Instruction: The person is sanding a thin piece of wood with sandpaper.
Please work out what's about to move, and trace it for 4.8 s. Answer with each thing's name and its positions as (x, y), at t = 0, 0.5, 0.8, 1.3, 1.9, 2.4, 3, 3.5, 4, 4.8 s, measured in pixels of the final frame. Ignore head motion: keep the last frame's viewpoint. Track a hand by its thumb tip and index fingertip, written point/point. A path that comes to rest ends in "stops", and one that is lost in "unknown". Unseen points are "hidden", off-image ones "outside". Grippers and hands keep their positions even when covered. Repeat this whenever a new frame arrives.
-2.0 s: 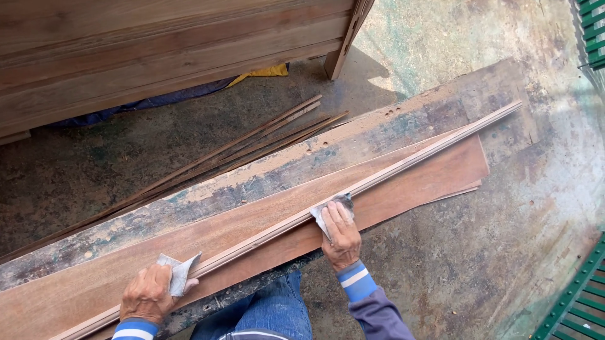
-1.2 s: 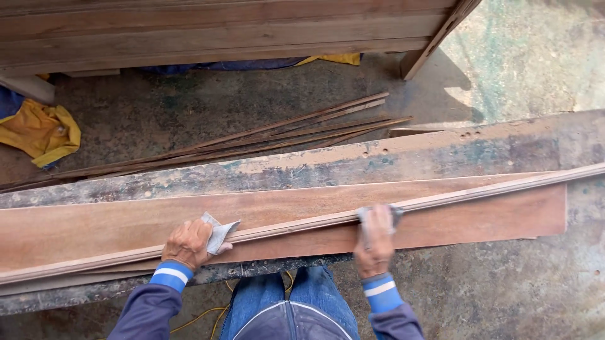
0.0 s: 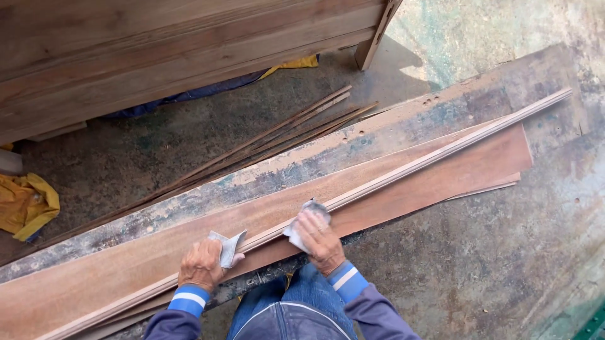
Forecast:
long thin wooden molding strip: (269, 235) (283, 229) (294, 221) (318, 211) (333, 198) (407, 172) (319, 315) (266, 229) (311, 196) (268, 228)
light gray sandpaper sheet: (227, 247) (223, 250) (216, 251) (216, 250) (325, 201) (435, 168) (369, 216) (313, 257) (290, 253) (133, 283)
folded dark-backed sandpaper piece: (306, 222) (343, 204) (433, 165) (463, 148) (492, 177) (420, 232) (331, 304) (443, 184) (433, 167) (427, 161)
left hand: (242, 257)/(217, 251) (239, 256)/(214, 249) (230, 259)/(209, 248) (230, 261)/(207, 246) (326, 213)/(330, 188) (419, 178)/(418, 167) unknown
right hand: (317, 234)/(306, 217) (348, 209)/(345, 196) (417, 175)/(414, 162) (444, 159)/(445, 147) (490, 181)/(494, 171) (425, 237)/(414, 218) (326, 311)/(317, 310) (439, 182)/(437, 172) (433, 163)/(423, 157) (428, 176)/(410, 167)

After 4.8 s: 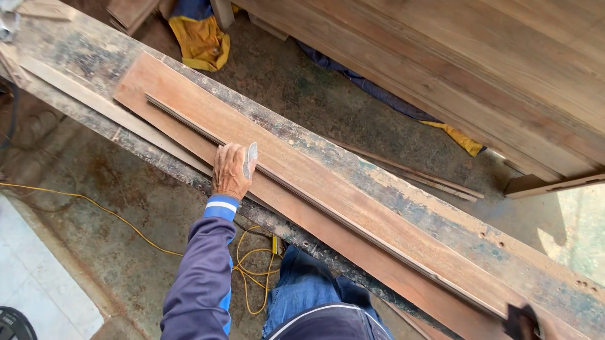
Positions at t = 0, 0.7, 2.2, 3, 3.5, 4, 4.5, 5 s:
long thin wooden molding strip: (350, 224) (338, 202) (335, 199) (329, 196) stops
light gray sandpaper sheet: (249, 161) (252, 141) stops
folded dark-backed sandpaper piece: (521, 321) (361, 229) (343, 207) (302, 187) (310, 193) (316, 199) (319, 202) (299, 189)
left hand: (252, 162)/(243, 147) (258, 155)/(264, 134) (273, 155)/(265, 153) stops
right hand: (507, 332)/(496, 308) (362, 228)/(361, 215) (340, 203)/(339, 202) (306, 183)/(307, 182) (312, 187)/(314, 190) (315, 193)/(316, 195) (319, 195)/(322, 197) (305, 185)/(305, 187)

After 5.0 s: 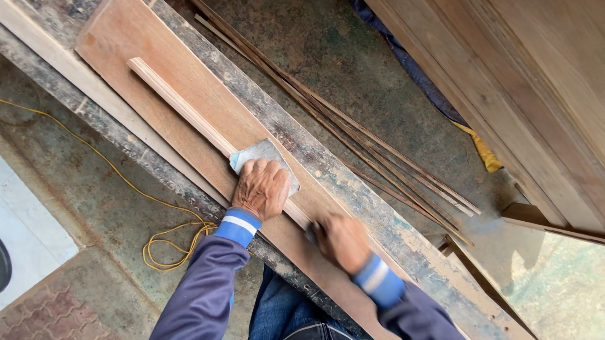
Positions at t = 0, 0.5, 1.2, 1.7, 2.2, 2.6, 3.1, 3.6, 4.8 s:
long thin wooden molding strip: (350, 260) (354, 266) (350, 262) (345, 268) (325, 253) (323, 251) (326, 256) (347, 281) (326, 265)
light gray sandpaper sheet: (264, 162) (263, 162) (266, 160) (218, 123) (219, 122) (218, 118) (218, 117) (212, 129) (147, 112)
folded dark-backed sandpaper piece: (313, 231) (307, 227) (295, 214) (354, 276) (306, 237) (291, 225) (271, 208) (371, 327) (332, 316)
left hand: (289, 181)/(281, 181) (289, 180)/(280, 179) (288, 178)/(279, 179) (240, 152)/(227, 139) (241, 150)/(227, 140) (241, 147)/(227, 138) (241, 146)/(229, 137) (215, 158)/(230, 148) (169, 146)/(189, 144)
right hand: (321, 230)/(320, 230) (316, 225)/(319, 225) (308, 217)/(312, 216) (363, 274)/(361, 270) (304, 229)/(309, 227) (297, 220)/(296, 217) (275, 204)/(283, 207) (373, 320)/(381, 320) (352, 321)/(354, 321)

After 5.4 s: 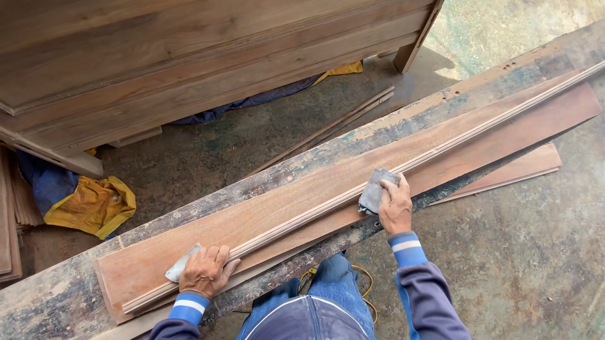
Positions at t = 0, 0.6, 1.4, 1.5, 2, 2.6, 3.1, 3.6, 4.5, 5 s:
long thin wooden molding strip: (359, 191) (359, 192) (351, 193) (349, 195) (339, 196) (333, 199) (329, 200) (340, 198) (353, 193) (353, 191)
folded dark-backed sandpaper piece: (378, 191) (382, 179) (326, 198) (286, 227) (280, 229) (303, 210) (252, 243) (260, 239) (310, 213) (311, 214)
right hand: (387, 193)/(388, 179) (389, 196)/(388, 183) (321, 218)/(317, 202) (303, 229)/(298, 213) (295, 235)/(286, 221) (302, 229)/(294, 215) (273, 251)/(254, 238) (279, 242)/(267, 230) (326, 215)/(322, 203) (321, 217)/(317, 205)

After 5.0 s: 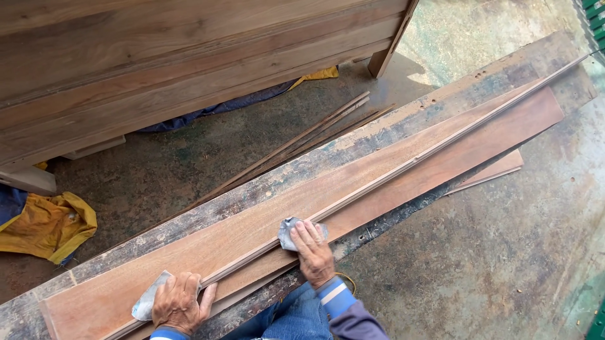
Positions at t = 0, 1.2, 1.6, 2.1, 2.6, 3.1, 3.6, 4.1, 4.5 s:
long thin wooden molding strip: (338, 205) (335, 207) (337, 203) (351, 196) (340, 201) (336, 206) (329, 209) (331, 207) (332, 205)
folded dark-backed sandpaper piece: (296, 232) (321, 221) (328, 215) (367, 184) (360, 184) (320, 208) (301, 216) (298, 216) (305, 207)
right hand: (307, 235)/(302, 222) (328, 229)/(317, 220) (336, 219)/(329, 211) (358, 201)/(360, 192) (347, 201)/(351, 193) (317, 225)/(317, 214) (298, 234)/(297, 222) (298, 231)/(295, 221) (304, 225)/(301, 217)

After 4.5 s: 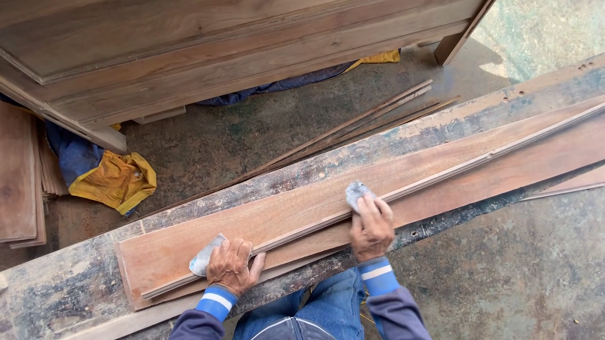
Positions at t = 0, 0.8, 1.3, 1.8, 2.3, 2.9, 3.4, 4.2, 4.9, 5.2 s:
long thin wooden molding strip: (388, 197) (391, 199) (407, 192) (410, 188) (441, 178) (428, 183) (411, 191) (401, 195) (403, 195) (421, 183)
light gray sandpaper sheet: (207, 255) (208, 259) (216, 255) (201, 264) (368, 198) (362, 205) (363, 206) (356, 205) (354, 206) (345, 211)
folded dark-backed sandpaper piece: (358, 195) (364, 199) (390, 189) (401, 186) (438, 169) (463, 164) (463, 167) (457, 167) (420, 185) (493, 147)
left hand: (262, 258)/(248, 250) (261, 259)/(248, 252) (290, 233)/(277, 227) (215, 270)/(207, 254) (371, 218)/(361, 199) (360, 220)/(347, 212) (364, 219)/(346, 214) (362, 219)/(342, 214) (355, 220)/(337, 213) (347, 223)/(332, 214)
right hand: (354, 214)/(353, 205) (368, 209)/(367, 200) (392, 201)/(397, 189) (404, 201)/(406, 189) (440, 183)/(445, 171) (452, 180)/(454, 167) (449, 183)/(451, 169) (446, 185)/(447, 171) (431, 193)/(428, 178) (485, 161)/(486, 149)

